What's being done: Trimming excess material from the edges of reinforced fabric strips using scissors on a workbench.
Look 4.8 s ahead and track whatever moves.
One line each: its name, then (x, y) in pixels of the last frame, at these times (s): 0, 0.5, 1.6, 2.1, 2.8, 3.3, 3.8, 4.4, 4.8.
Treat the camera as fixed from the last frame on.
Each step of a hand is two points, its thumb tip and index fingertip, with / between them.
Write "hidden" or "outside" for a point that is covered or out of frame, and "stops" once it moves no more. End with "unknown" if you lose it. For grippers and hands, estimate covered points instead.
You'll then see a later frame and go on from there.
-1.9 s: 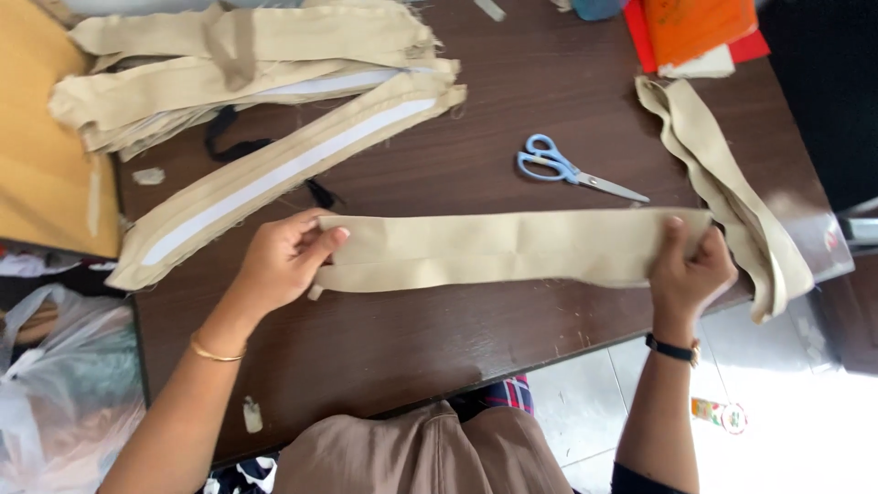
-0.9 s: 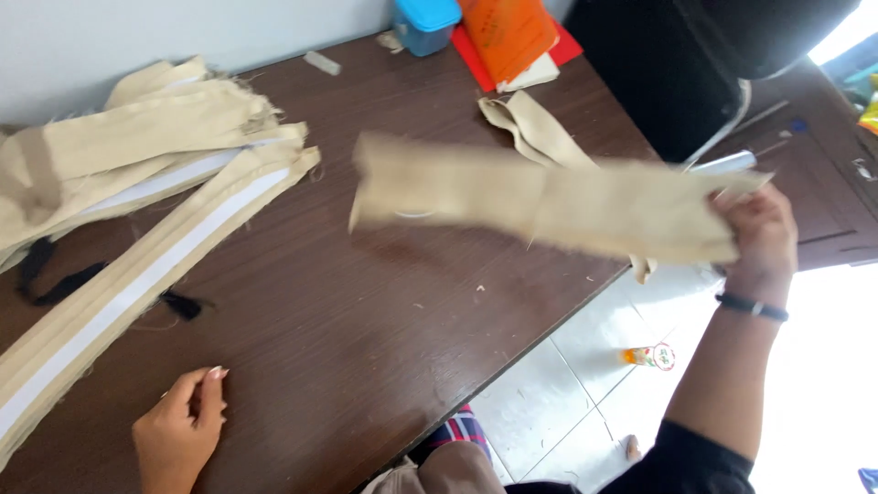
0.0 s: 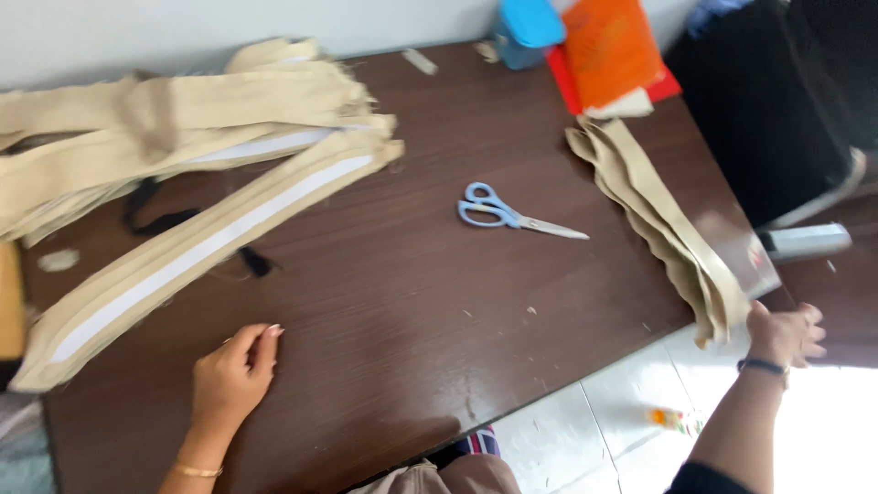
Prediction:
beige fabric strip with white interfacing: (206, 247) (206, 247) (275, 311) (340, 328) (134, 302) (109, 318) (142, 306) (128, 314) (130, 330)
blue-handled scissors: (519, 220) (519, 220) (520, 294) (512, 317) (514, 385) (407, 417) (390, 415) (405, 413) (407, 417)
left hand: (270, 334)/(274, 335) (124, 325)/(56, 295) (225, 447)/(195, 401) outside/(370, 463) (364, 305)/(351, 289) (309, 334)/(334, 317) (300, 359)/(302, 374) (308, 370)/(333, 310) (301, 379)/(331, 321)
right hand: (754, 304)/(804, 312) (461, 224)/(485, 183) (531, 348)/(540, 332) (520, 372)/(526, 365) (522, 466)/(499, 425) outside/(393, 446) outside/(360, 461) outside/(385, 457) outside/(386, 461)

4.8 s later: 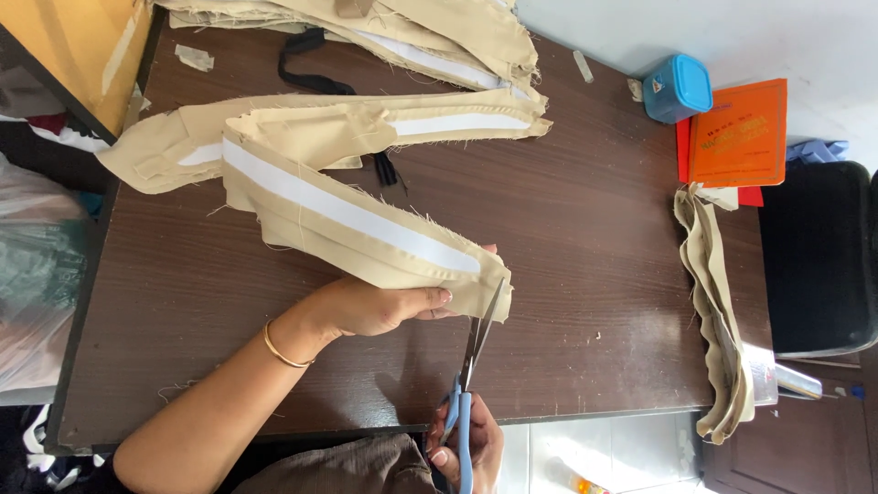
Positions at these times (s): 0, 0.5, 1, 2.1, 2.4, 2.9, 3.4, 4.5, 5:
beige fabric strip with white interfacing: (243, 167) (242, 173) (243, 177) (243, 177) (243, 176) (246, 151) (260, 140) stops
left hand: (457, 292)/(490, 251) (454, 296)/(490, 253) (455, 297)/(495, 253) (449, 297)/(482, 275) (452, 278)/(469, 267) (458, 271)/(449, 298) (465, 302)/(492, 301) (469, 312)/(444, 331) (465, 312)/(428, 322)
right hand: (433, 452)/(440, 417) (425, 444)/(439, 421) (422, 435)/(439, 423) (417, 428)/(439, 430) (416, 428)/(437, 430) (424, 447)/(437, 437) (439, 464)/(445, 424) (421, 448)/(433, 423) (414, 431)/(430, 435)

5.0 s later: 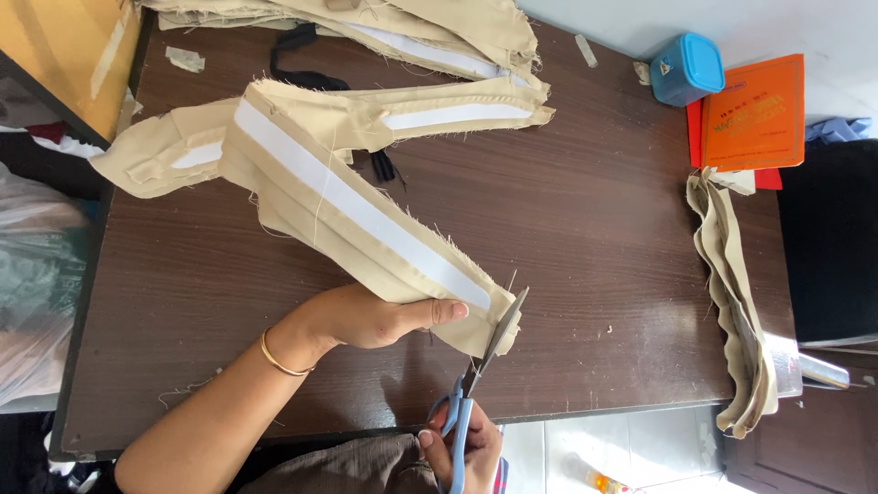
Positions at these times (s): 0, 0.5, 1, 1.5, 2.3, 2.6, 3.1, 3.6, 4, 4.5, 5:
beige fabric strip with white interfacing: (248, 132) (257, 128) (278, 110) (283, 110) (284, 101) (284, 100) (287, 88) (299, 71) (325, 62) (331, 61) (346, 64)
blue-handled scissors: (468, 384) (466, 385) (476, 391) (480, 391) (473, 394) (473, 395) (466, 403) stops
left hand: (463, 307)/(425, 319) (472, 305)/(503, 264) (478, 298)/(513, 271) (480, 310)/(515, 277) (473, 304)/(512, 276) (472, 303)/(509, 276) (460, 312)/(502, 280) (452, 299)/(491, 290) (454, 280)/(468, 258) (448, 284)/(464, 264) (454, 296)/(477, 283)
right hand: (418, 431)/(435, 434) (418, 430)/(432, 437) (436, 457)/(437, 438) (442, 458)/(446, 438) (431, 440)/(442, 445) (429, 440)/(441, 449) (427, 449)/(441, 460) (426, 453)/(447, 466) (426, 451)/(444, 464) (422, 454)/(447, 468) (433, 477)/(442, 461)

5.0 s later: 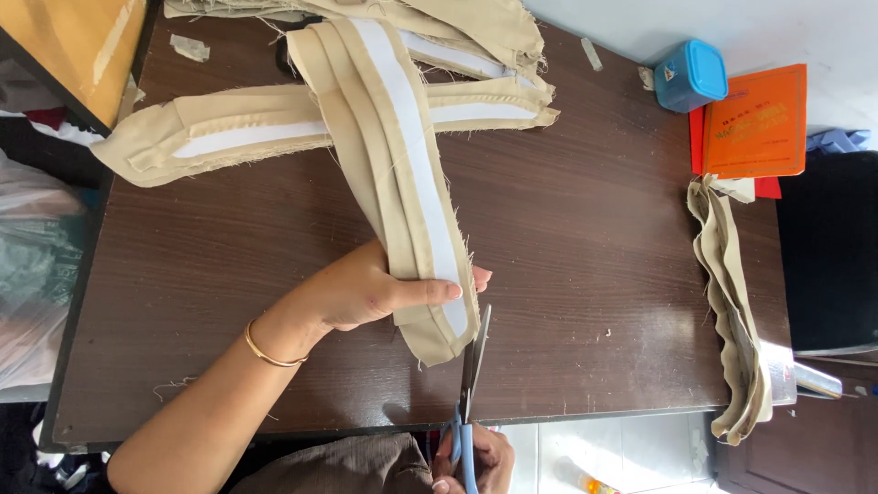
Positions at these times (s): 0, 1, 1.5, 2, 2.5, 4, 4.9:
beige fabric strip with white interfacing: (357, 58) (366, 66) (367, 65) (372, 65) (381, 67) (459, 120) (451, 117)
blue-handled scissors: (464, 409) (463, 406) (463, 406) (459, 406) (464, 408) (453, 409) (450, 392)
left hand: (458, 296)/(481, 283) (450, 306)/(478, 281) (446, 306)/(472, 281) (446, 311)/(468, 276) (448, 312)/(477, 289) (461, 271)/(392, 287) (466, 269)/(400, 285)
right hand: (431, 477)/(439, 462) (428, 457)/(446, 465) (427, 453)/(448, 466) (419, 455)/(445, 470) (431, 468)/(442, 464) outside/(446, 470) (446, 483)/(441, 451)

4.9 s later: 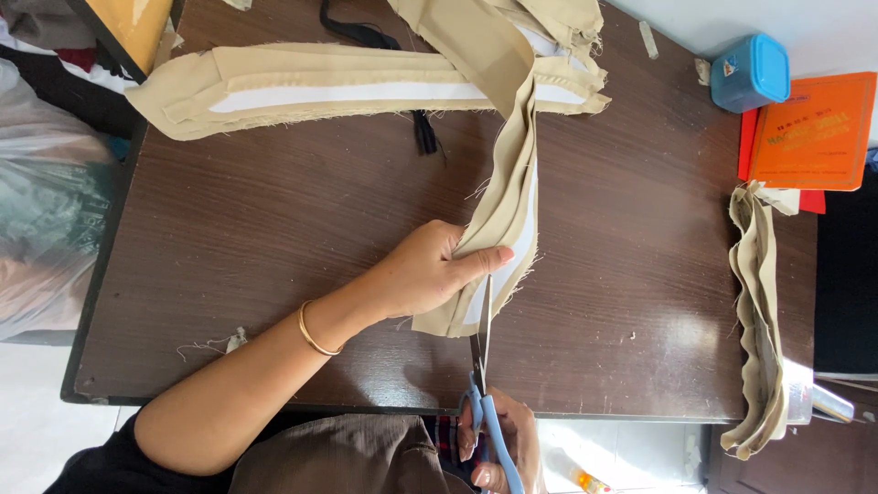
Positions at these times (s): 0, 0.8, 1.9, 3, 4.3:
blue-handled scissors: (480, 380) (484, 379) (484, 381) (482, 383) (496, 400)
left hand: (511, 255)/(441, 266) (511, 258)/(435, 267) (512, 258)/(436, 268) (509, 256)/(437, 266) (500, 238)/(521, 237)
right hand: (475, 472)/(465, 437) (488, 469)/(467, 426) (476, 455)/(472, 435) (464, 446)/(473, 439) (515, 479)/(489, 455)

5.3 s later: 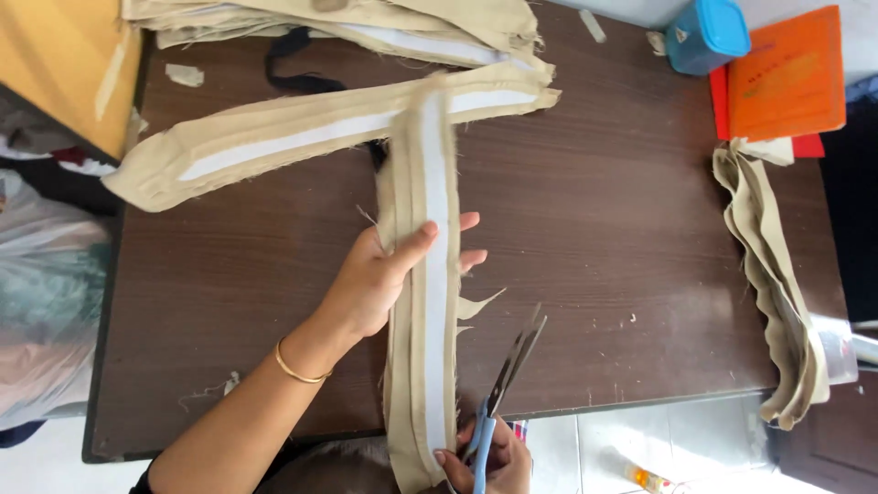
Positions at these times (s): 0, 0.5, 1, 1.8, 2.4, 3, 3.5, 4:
beige fabric strip with white interfacing: (423, 309) (421, 283) (399, 322) (418, 372) (397, 404) (399, 420) (392, 428) (387, 434)
blue-handled scissors: (491, 405) (487, 415) (486, 433) (520, 315) (448, 323) (452, 332) stops
left hand: (435, 223)/(465, 206) (432, 224)/(449, 203) (386, 189)/(389, 162) (436, 239)/(448, 202) (387, 209)/(380, 243) (429, 247)/(428, 247) (432, 253)/(419, 272) (429, 256)/(422, 267)
right hand: (433, 453)/(462, 448) (432, 464)/(459, 461) (446, 479)/(446, 462) (437, 340)/(479, 330) (420, 424)/(436, 359) (417, 428)/(435, 380) (415, 434)/(443, 396) (412, 418)/(464, 400)

